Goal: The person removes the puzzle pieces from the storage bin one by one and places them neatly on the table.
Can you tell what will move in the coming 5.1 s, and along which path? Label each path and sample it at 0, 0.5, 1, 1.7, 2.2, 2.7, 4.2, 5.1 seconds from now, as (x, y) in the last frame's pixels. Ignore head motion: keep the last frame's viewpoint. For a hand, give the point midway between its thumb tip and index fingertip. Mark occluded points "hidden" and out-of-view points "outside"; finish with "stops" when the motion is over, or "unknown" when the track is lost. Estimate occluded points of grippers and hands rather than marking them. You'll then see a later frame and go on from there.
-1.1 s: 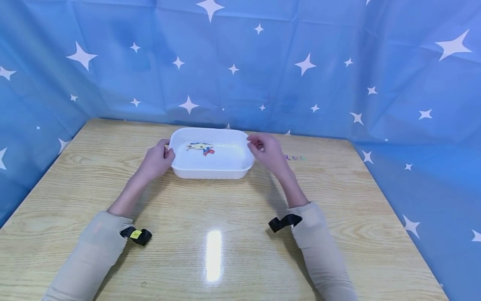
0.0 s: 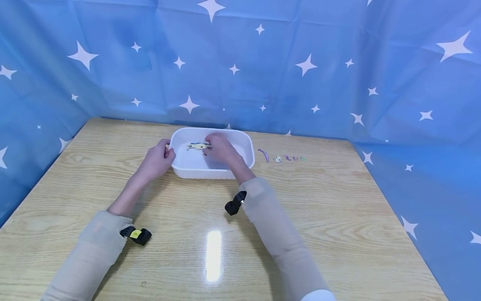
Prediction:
large cream and blue puzzle piece: (199, 146) (200, 149) (205, 141) (229, 132) (250, 136) (268, 149) (269, 174) (269, 174)
right hand: (210, 148) (212, 152) (216, 145) (239, 137) (260, 141) (278, 154) (285, 172) (261, 149)

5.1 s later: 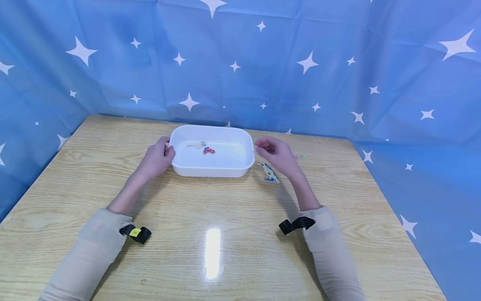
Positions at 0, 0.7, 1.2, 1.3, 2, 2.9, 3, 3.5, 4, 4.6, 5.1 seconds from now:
red and blue puzzle piece: (209, 150) (209, 150) (209, 150) (208, 151) (205, 156) (210, 145) (213, 146) (229, 144) (254, 158) (278, 178) (283, 180)
right hand: (261, 147) (227, 143) (214, 142) (213, 144) (211, 155) (215, 143) (217, 144) (235, 145) (262, 158) (285, 178) (290, 180)

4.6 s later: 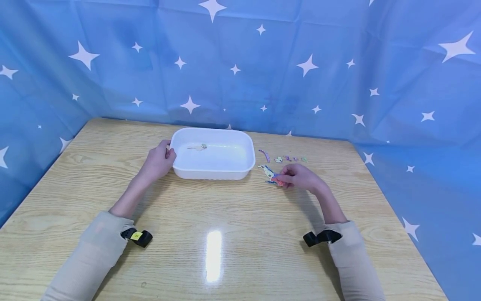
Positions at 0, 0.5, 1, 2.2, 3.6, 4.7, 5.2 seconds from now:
right hand: (285, 180) (291, 182) (292, 180) (245, 153) (203, 148) (210, 148) (209, 150)

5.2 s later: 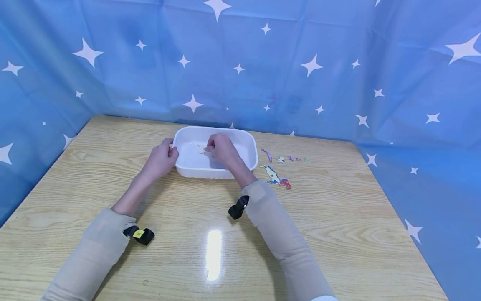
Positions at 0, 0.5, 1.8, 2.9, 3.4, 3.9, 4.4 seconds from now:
small green puzzle piece: (206, 150) (209, 146) (237, 147) (287, 168) (299, 179) stops
right hand: (212, 149) (213, 144) (244, 146) (294, 168) (306, 176) stops

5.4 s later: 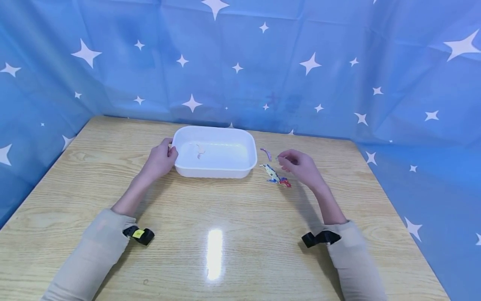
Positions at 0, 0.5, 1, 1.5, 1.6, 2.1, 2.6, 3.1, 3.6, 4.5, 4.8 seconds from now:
small pink puzzle piece: (199, 156) (199, 156) (199, 156) (199, 156) (199, 156) (200, 156) (201, 156) (203, 157) hidden hidden (214, 155)
right hand: (285, 158) (254, 151) (227, 153) (217, 151) (214, 152) (204, 156) (206, 157) (209, 158) (217, 155) (219, 158) (218, 148)

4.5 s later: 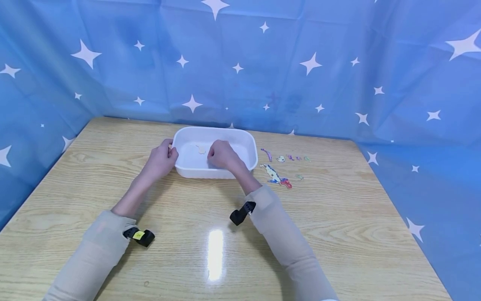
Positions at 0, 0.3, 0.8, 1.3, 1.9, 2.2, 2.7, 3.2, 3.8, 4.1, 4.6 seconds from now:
small pink puzzle piece: hidden (215, 156) (229, 159) (260, 160) (289, 164) (297, 169) (299, 169) hidden hidden hidden (299, 170)
right hand: (219, 159) (218, 149) (234, 152) (265, 154) (299, 163) (305, 168) (308, 169) (299, 159) (266, 148) (247, 150) (220, 151)

